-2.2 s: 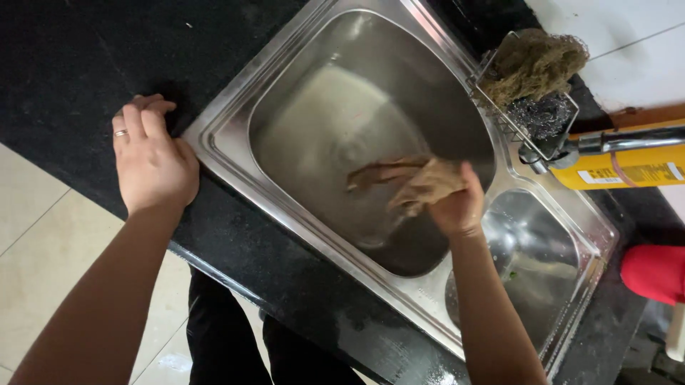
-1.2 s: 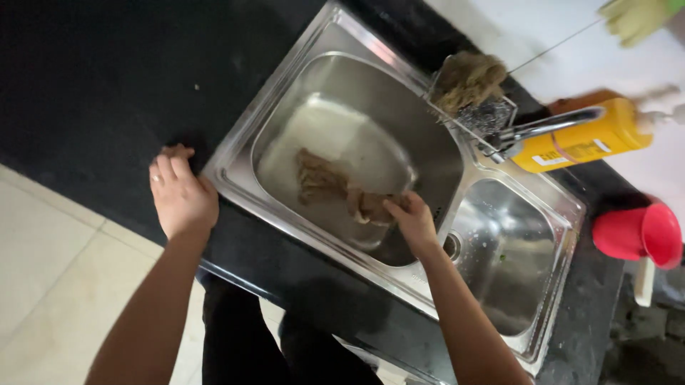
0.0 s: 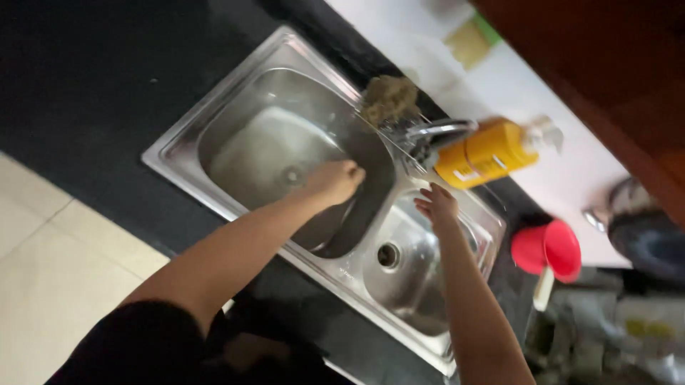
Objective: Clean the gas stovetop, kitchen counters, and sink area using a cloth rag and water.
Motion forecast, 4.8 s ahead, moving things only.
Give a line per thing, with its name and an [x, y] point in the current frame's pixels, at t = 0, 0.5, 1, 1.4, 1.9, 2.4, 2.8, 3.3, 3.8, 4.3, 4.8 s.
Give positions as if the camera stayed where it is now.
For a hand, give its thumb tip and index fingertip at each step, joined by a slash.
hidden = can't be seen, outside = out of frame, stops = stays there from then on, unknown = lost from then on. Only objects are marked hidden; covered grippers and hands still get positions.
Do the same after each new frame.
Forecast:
brown cloth rag: hidden [333, 174] [311, 194] [346, 183] [334, 177] [313, 168] [315, 168] [313, 161] [300, 167] [313, 172] [340, 165]
left hand: [363, 174]/[353, 173] [388, 158]/[386, 161] [395, 162]/[390, 163] [347, 156]/[334, 159] [323, 166]/[337, 182] [355, 162]/[357, 159] [348, 158]/[354, 166] [331, 159]/[337, 151] [356, 154]/[350, 157] [333, 137]/[332, 161] [344, 163]/[347, 166]
right hand: [435, 184]/[435, 184] [427, 176]/[423, 171] [373, 172]/[380, 163] [372, 158]/[369, 153] [374, 143]/[365, 152] [331, 185]/[346, 178] [359, 162]/[372, 160] [315, 177]/[327, 169] [337, 158]/[341, 163] [345, 155]/[350, 162] [335, 144]/[351, 146]

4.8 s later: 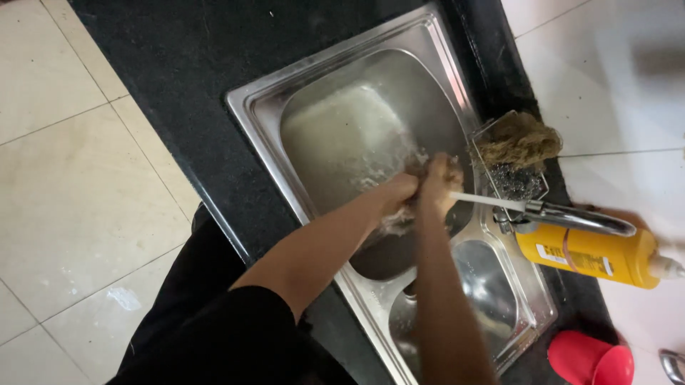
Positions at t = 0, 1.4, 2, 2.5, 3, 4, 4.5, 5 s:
brown cloth rag: [422, 178] [436, 215] [407, 176] [428, 207] [431, 227] [405, 202] [391, 194] [402, 252]
left hand: [425, 177]/[424, 179] [458, 230]/[446, 227] [432, 172]/[426, 176] [446, 195]/[437, 200] [450, 224]/[416, 192] [422, 230]/[408, 233] [397, 214]/[382, 199] [403, 272]/[399, 227]
right hand: [433, 156]/[445, 164] [436, 170]/[432, 174] [440, 219]/[446, 222] [511, 224]/[504, 221] [457, 205]/[448, 209] [401, 184]/[407, 187] [395, 180]/[400, 183] [429, 261]/[427, 253]

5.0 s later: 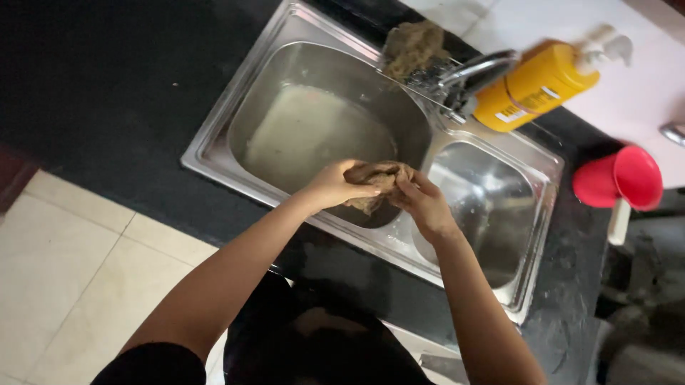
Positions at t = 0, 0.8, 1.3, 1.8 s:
brown cloth rag: [377, 182] [409, 196] [408, 172] [420, 183]
left hand: [382, 193]/[366, 166] [411, 154]/[411, 161] [418, 176]/[413, 163] [376, 135]/[370, 125]
right hand: [397, 174]/[399, 171] [417, 178]/[417, 174] [452, 165]/[444, 182] [497, 178]/[508, 182]

